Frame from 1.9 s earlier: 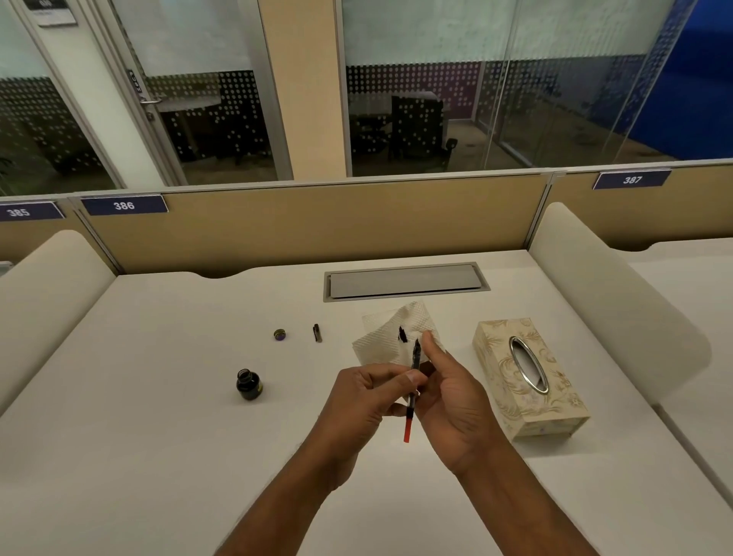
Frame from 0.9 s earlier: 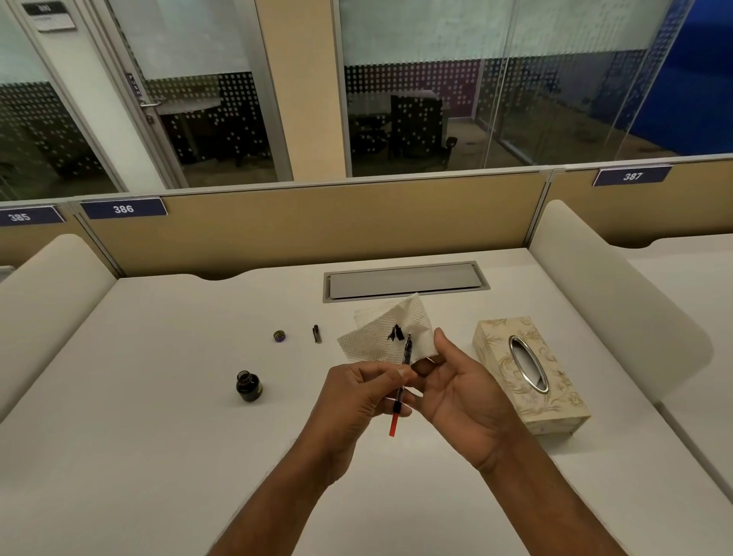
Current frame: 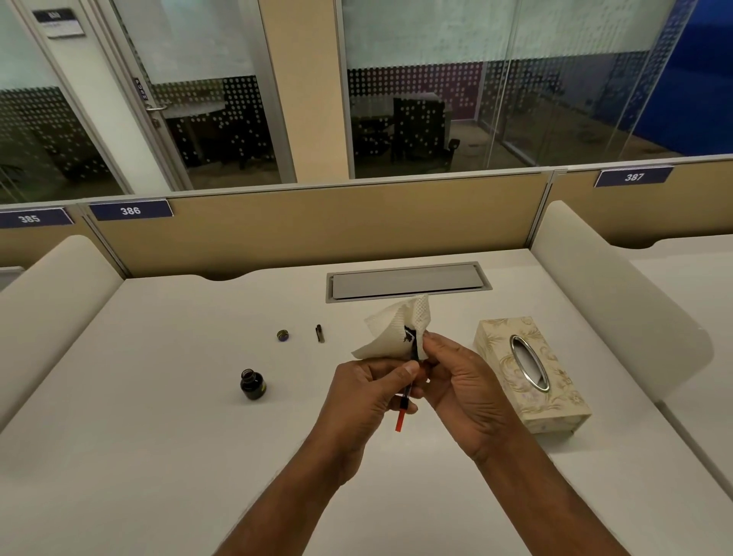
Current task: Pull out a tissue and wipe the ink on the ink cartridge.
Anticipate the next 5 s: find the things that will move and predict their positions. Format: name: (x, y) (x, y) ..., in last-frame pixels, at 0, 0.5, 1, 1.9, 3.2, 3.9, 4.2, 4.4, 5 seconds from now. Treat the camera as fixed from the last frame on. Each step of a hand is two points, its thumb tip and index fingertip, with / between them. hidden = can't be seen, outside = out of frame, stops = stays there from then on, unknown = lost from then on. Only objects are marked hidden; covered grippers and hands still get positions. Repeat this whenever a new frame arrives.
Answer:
white tissue: (393, 330) (395, 333) (397, 332) (409, 331) (411, 351) (415, 352) (365, 384) (340, 395) (268, 420)
pen nib section with red-ended ink cartridge: (408, 383) (411, 385) (405, 384) (382, 369) (393, 392) (373, 389) (347, 375) (332, 378) (280, 409)
left hand: (411, 361)/(422, 366) (413, 363)/(429, 376) (409, 364)/(424, 374) (388, 351)/(401, 354) (401, 369)/(411, 373) (371, 375)/(387, 372) (341, 366)/(364, 357) (322, 371)/(345, 362) (274, 400)/(294, 391)
right hand: (426, 339)/(404, 331) (424, 336)/(409, 330) (426, 335)/(408, 329) (429, 330)/(414, 322) (418, 343)/(399, 336) (425, 341)/(413, 330) (371, 368)/(358, 363) (347, 375)/(336, 373) (286, 405)/(276, 406)

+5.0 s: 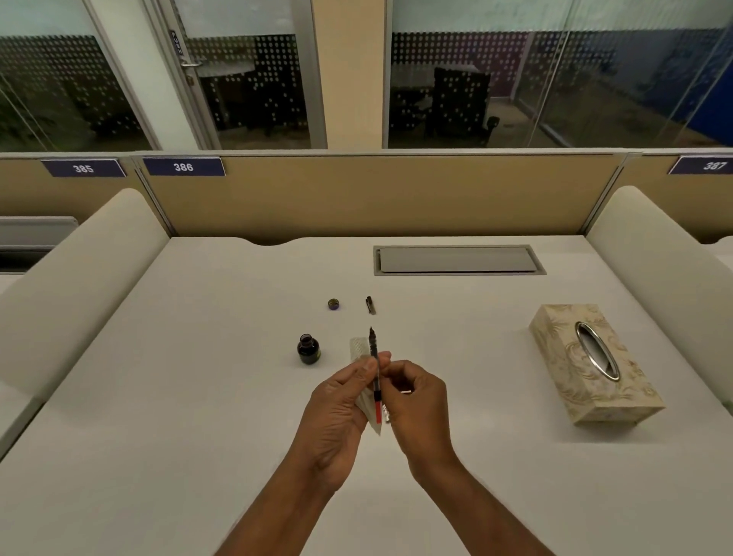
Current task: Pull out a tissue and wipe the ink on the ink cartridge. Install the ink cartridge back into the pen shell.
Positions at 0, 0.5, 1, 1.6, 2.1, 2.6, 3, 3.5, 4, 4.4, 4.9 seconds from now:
white tissue: (364, 384) (340, 390) (324, 387) (314, 377) (314, 364) (326, 352) (331, 341) (341, 337) (351, 347) stops
pen nib section with red-ended ink cartridge: (376, 374) (345, 368) (331, 366) (321, 357) (317, 335) (330, 323) (334, 312) (346, 303) (353, 308) (360, 306) (361, 307)
silver patterned pen shell: hidden (381, 403) (380, 400) (373, 384) (344, 397) (351, 382) (359, 370) (365, 348) (371, 344) (379, 340) (384, 336)
left hand: (371, 364)/(388, 357) (342, 359)/(353, 356) (331, 358)/(342, 355) (318, 349)/(330, 345) (311, 328)/(322, 323) (322, 316)/(335, 311) (327, 306)/(340, 301) (339, 305)/(351, 298) (350, 317)/(362, 309) (362, 323)/(377, 309) (365, 319)/(380, 302)
right hand: (378, 370)/(371, 370) (408, 395)/(405, 397) (390, 409)/(390, 414) (375, 400)/(376, 405) (347, 424)/(349, 426) (356, 409)/(358, 413) (365, 398)/(368, 402) (374, 374)/(377, 378) (379, 365)/(382, 358) (386, 358)/(385, 356) (393, 355)/(390, 354)

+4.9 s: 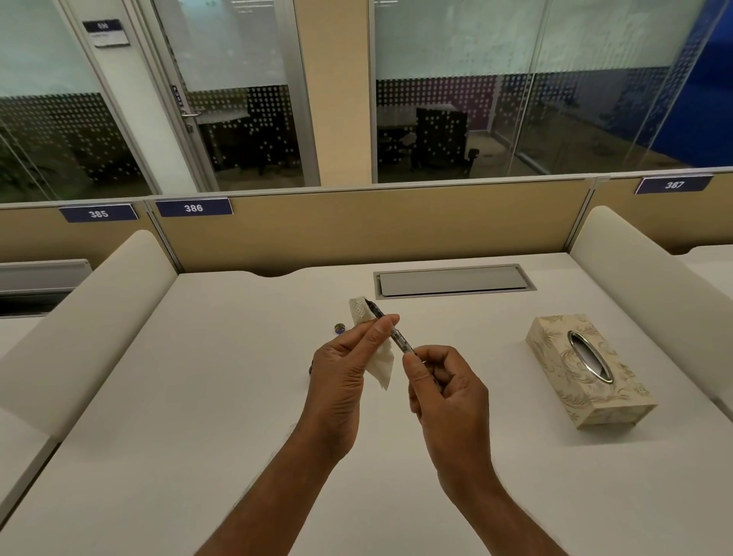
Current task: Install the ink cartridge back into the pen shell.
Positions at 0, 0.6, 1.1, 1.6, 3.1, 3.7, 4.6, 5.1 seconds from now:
white tissue: (377, 355) (375, 351) (374, 351) (374, 352) (375, 348) (373, 353) (368, 372) (363, 387)
pen nib section with red-ended ink cartridge: (381, 319) (385, 317) (383, 316) (380, 316) (380, 313) (380, 317) (379, 335) (387, 348)
silver patterned pen shell: (402, 343) (400, 347) (398, 343) (394, 341) (393, 341) (393, 345) (388, 357) (393, 365)
left hand: (388, 326)/(396, 314) (389, 323)/(393, 313) (386, 324)/(390, 315) (380, 323)/(392, 314) (376, 320)/(391, 312) (375, 323)/(390, 315) (380, 345)/(391, 340) (368, 365)/(380, 358)
right hand: (411, 358)/(408, 359) (414, 354)/(394, 362) (405, 350)/(394, 358) (399, 353)/(393, 357) (401, 347)/(386, 362) (396, 357)/(383, 368) (388, 367)/(383, 366) (394, 374)/(390, 369)

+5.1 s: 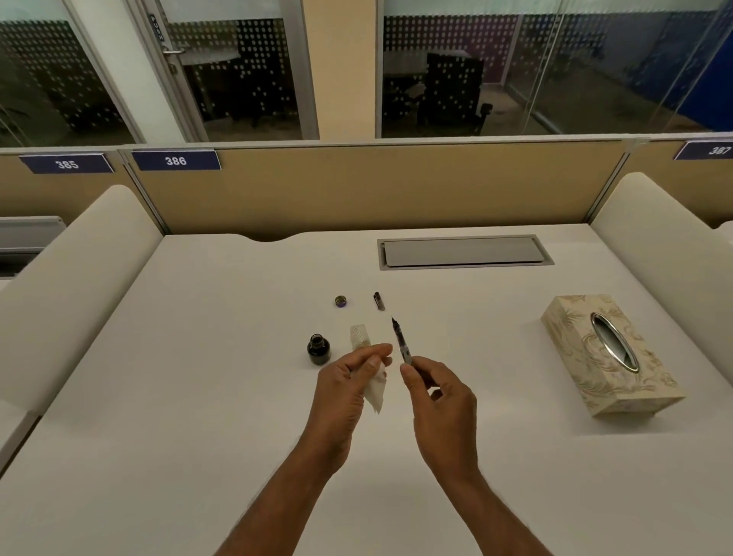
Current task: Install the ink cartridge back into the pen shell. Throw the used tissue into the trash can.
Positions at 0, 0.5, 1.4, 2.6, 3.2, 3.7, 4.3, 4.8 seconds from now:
white tissue: (371, 381) (365, 397) (358, 396) (395, 427) (484, 512) outside outside outside
pen nib section with red-ended ink cartridge: (399, 335) (395, 362) (388, 378) (387, 381) (387, 381) (387, 381) (387, 381) hidden
silver patterned pen shell: (407, 357) (400, 379) (394, 393) (396, 408) (396, 408) (396, 408) (396, 408) hidden
left hand: (377, 356)/(391, 347) (364, 393)/(370, 391) (359, 392)/(346, 387) (391, 425)/(390, 421) (479, 520)/(476, 499) outside outside outside
right hand: (407, 367)/(404, 362) (398, 386)/(401, 386) (392, 398)/(396, 402) (420, 427)/(425, 413) (497, 529)/(491, 511) outside outside outside

